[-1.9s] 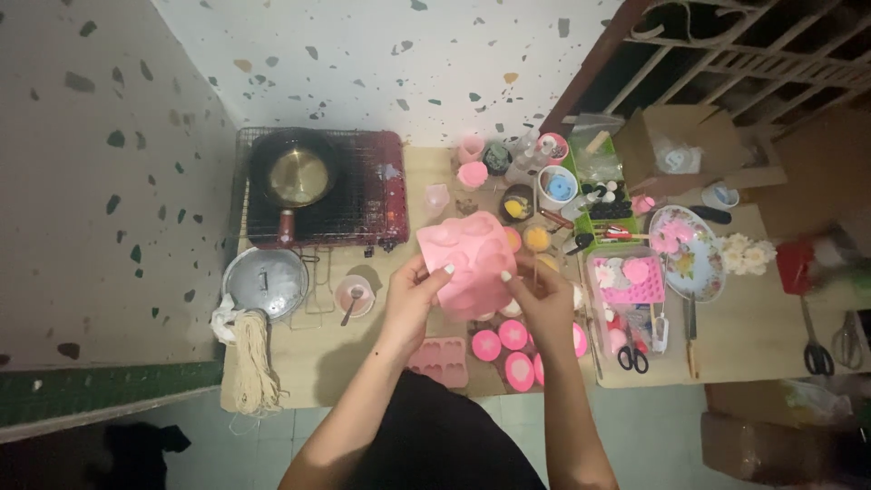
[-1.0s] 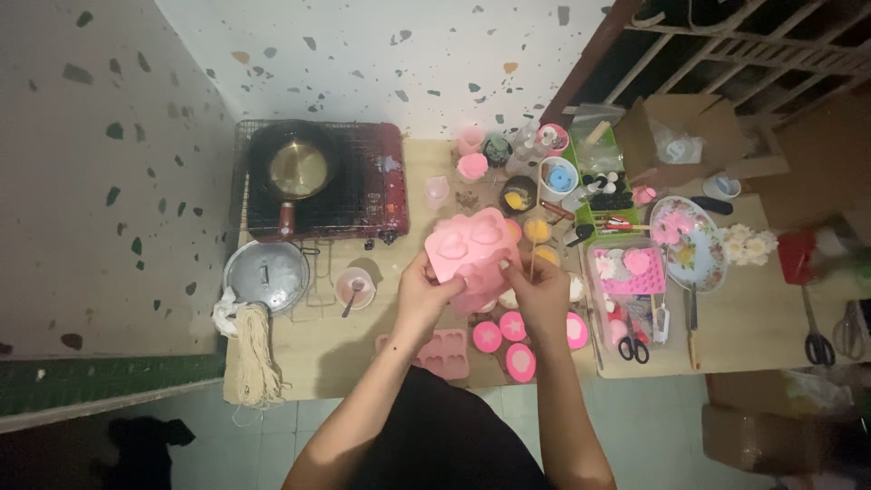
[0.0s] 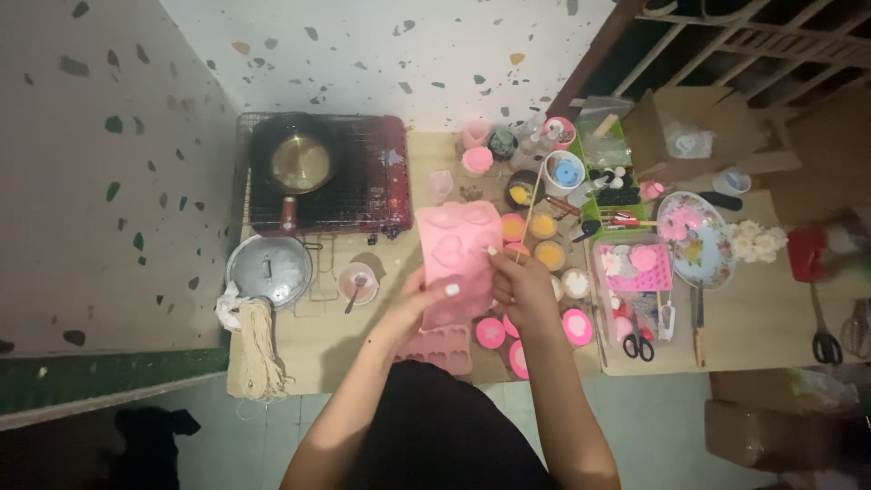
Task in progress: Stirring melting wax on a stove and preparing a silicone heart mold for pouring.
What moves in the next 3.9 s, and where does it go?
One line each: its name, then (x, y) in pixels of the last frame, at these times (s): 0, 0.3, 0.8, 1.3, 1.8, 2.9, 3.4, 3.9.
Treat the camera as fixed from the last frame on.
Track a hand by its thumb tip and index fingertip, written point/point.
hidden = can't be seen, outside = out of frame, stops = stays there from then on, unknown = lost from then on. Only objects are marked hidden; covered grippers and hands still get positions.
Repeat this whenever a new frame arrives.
pink silicone heart mold: (457, 259) (403, 268) (331, 242) (352, 242) (351, 249) (407, 253) (407, 257) (413, 270)
thin wooden skewer: (532, 210) (504, 209) (428, 256) hidden hidden (457, 229) (429, 237) (424, 252)
left hand: (450, 284)/(453, 259) (399, 266)/(395, 245) (359, 256)/(338, 235) (376, 246)/(359, 224) (376, 255)/(359, 230) (423, 265)/(419, 236) (428, 274)/(425, 256) (436, 284)/(428, 262)
right hand: (494, 254)/(500, 262) (473, 237)/(470, 239) (426, 274)/(434, 270) (429, 281)/(430, 275) (437, 266)/(440, 259) (458, 267)/(456, 261) (459, 275)/(456, 261) (461, 283)/(455, 269)

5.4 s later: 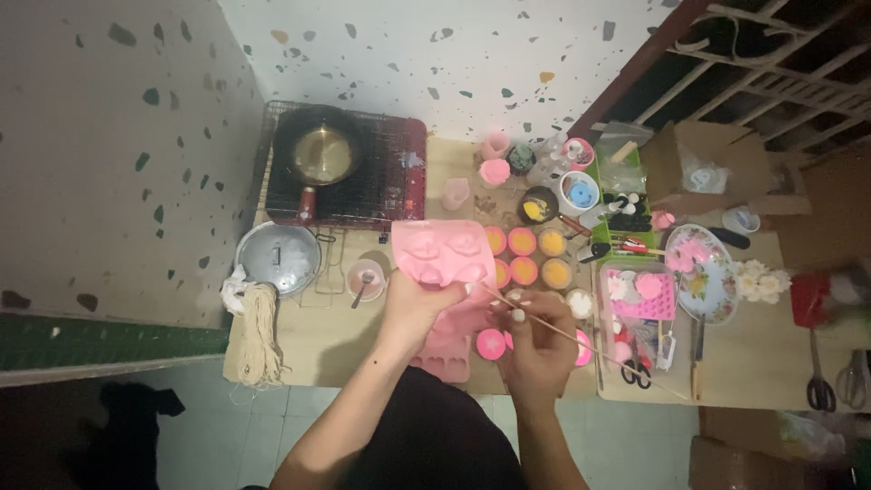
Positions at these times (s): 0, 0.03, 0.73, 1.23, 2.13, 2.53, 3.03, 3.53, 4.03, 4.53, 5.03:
pink silicone heart mold: (444, 275) (444, 275) (453, 279) (453, 277) (450, 274) (454, 276) (454, 275) (456, 273) (451, 276) (422, 261) (404, 250)
thin wooden skewer: (582, 343) (582, 342) (577, 333) (577, 345) (549, 345) (518, 283) (468, 240) (454, 252) (450, 250) hidden hidden
left hand: (465, 286)/(461, 257) (465, 286)/(461, 257) (474, 287)/(469, 247) (473, 288)/(469, 248) (468, 288)/(463, 251) (467, 287)/(468, 263) (467, 286)/(466, 268) (463, 282)/(465, 266) (451, 272)/(453, 266) (409, 259)/(417, 244) (382, 266)/(393, 262)
right hand: (521, 310)/(523, 309) (518, 311)/(525, 310) (522, 310)/(536, 314) (517, 314)/(536, 315) (505, 312)/(507, 311) (497, 299)/(497, 280) (489, 290)/(492, 278) (487, 284)/(492, 275) (491, 274)/(492, 267) (482, 276)/(484, 279) (464, 297)/(466, 297)

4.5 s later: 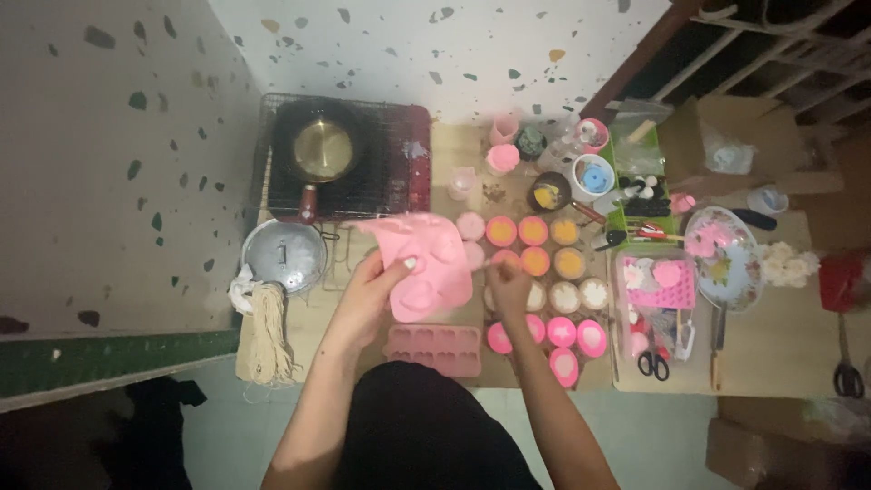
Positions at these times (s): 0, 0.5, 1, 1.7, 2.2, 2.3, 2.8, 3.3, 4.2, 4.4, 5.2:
pink silicone heart mold: (423, 264) (404, 252) (425, 249) (456, 255) (453, 258) (452, 259) (456, 263) (459, 268) (481, 280) (483, 279) (487, 285)
thin wooden skewer: hidden hidden hidden (451, 246) (439, 250) (440, 251) (434, 252) (484, 286) (579, 348) (584, 346) (590, 341)
left hand: (409, 264)/(418, 246) (382, 270)/(394, 264) (414, 273)/(416, 259) (450, 277)/(457, 263) (454, 281)/(460, 264) (456, 281)/(462, 262) (462, 285)/(467, 270) (457, 284)/(461, 273) (465, 290)/(475, 278) (467, 289)/(475, 281) (471, 296)/(478, 286)
right hand: (489, 271)/(491, 273) (472, 288)/(474, 288) (480, 291)/(486, 287) (474, 286)/(474, 270) (467, 285)/(475, 275) (468, 286)/(475, 275) (469, 290)/(471, 278) (484, 283)/(485, 278) (517, 314)/(524, 312) stops

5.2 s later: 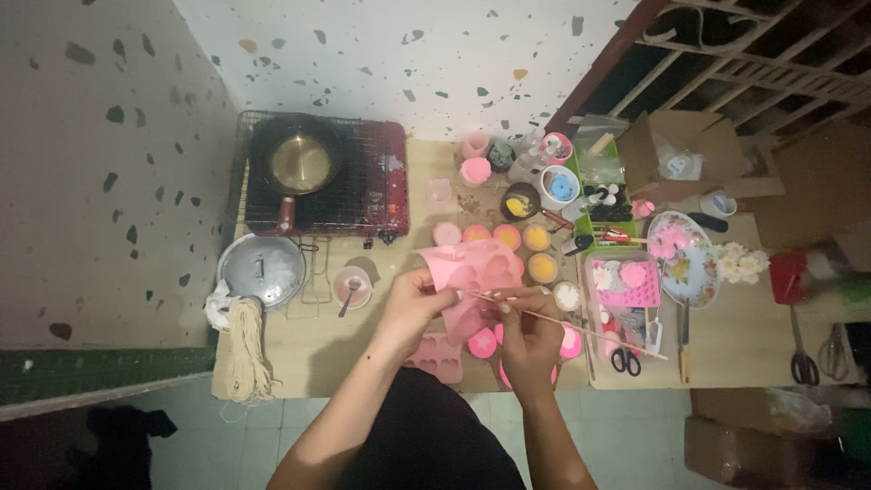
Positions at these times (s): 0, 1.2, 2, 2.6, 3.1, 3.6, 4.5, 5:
pink silicone heart mold: (471, 282) (472, 287) (463, 290) (485, 324) (485, 324) (484, 318) (495, 283) (485, 278)
thin wooden skewer: (569, 325) (568, 332) (534, 338) (579, 261) (575, 270) (565, 278) (493, 268) (507, 271)
left hand: (456, 293)/(462, 284) (458, 292)/(465, 282) (455, 294)/(463, 284) (471, 308)/(482, 300) (474, 310)/(483, 305) (472, 305)/(483, 294) stops
right hand: (505, 305)/(510, 303) (504, 308)/(509, 306) (488, 311)/(490, 312) (516, 292)/(524, 287) (515, 292)/(522, 290) (516, 294)/(516, 288) (493, 300)/(496, 288) (490, 305)/(494, 291)

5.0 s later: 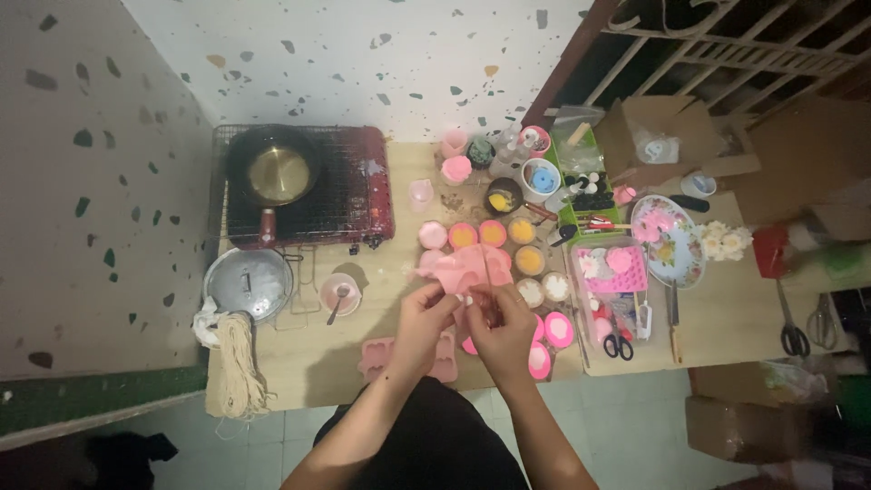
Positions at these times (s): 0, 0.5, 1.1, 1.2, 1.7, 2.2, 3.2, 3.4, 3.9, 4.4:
pink silicone heart mold: (465, 275) (467, 276) (466, 285) (461, 283) (438, 279) (437, 281) (413, 255) (398, 259) (334, 252) (351, 230)
thin wooden skewer: (486, 267) (498, 271) (535, 262) (535, 259) (507, 245) (499, 241) (461, 261) (433, 261) hidden hidden
left hand: (458, 298)/(465, 288) (458, 296)/(469, 289) (435, 286)/(446, 276) (431, 283)/(441, 266) (419, 279)/(429, 261) (420, 289)/(424, 277) (434, 302)/(429, 267) (412, 291)/(409, 265) (358, 274)/(346, 254) (377, 252)/(365, 234)
right hand: (472, 302)/(474, 288) (470, 298)/(475, 296) (515, 290)/(512, 276) (503, 286)/(502, 278) (480, 275)/(482, 266) (479, 273)/(479, 266) (454, 271)/(455, 268) (430, 268)/(431, 264) (396, 291)/(409, 273) (425, 270)/(424, 261)

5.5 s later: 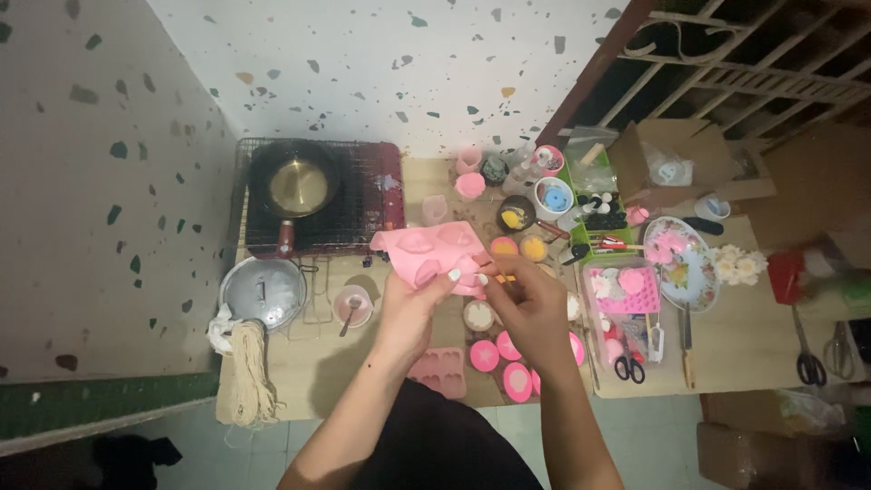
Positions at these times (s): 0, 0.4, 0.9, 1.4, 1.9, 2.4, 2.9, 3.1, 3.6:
thin wooden skewer: (490, 272) (467, 252) (485, 258) (490, 260) (490, 264) (480, 258) (480, 259) (482, 260) (489, 264)
left hand: (451, 276)/(446, 248) (460, 277)/(439, 244) (462, 282)/(434, 250) (456, 280)/(436, 254) (456, 281)/(438, 255) (461, 283)/(439, 263) stops
right hand: (486, 280)/(486, 268) (479, 287)/(482, 281) (483, 286)/(486, 283) (478, 286)/(478, 277) (477, 289)/(477, 282) (466, 291)/(470, 287) (467, 297)/(472, 283) (469, 294)/(474, 281) (479, 286)/(484, 275)

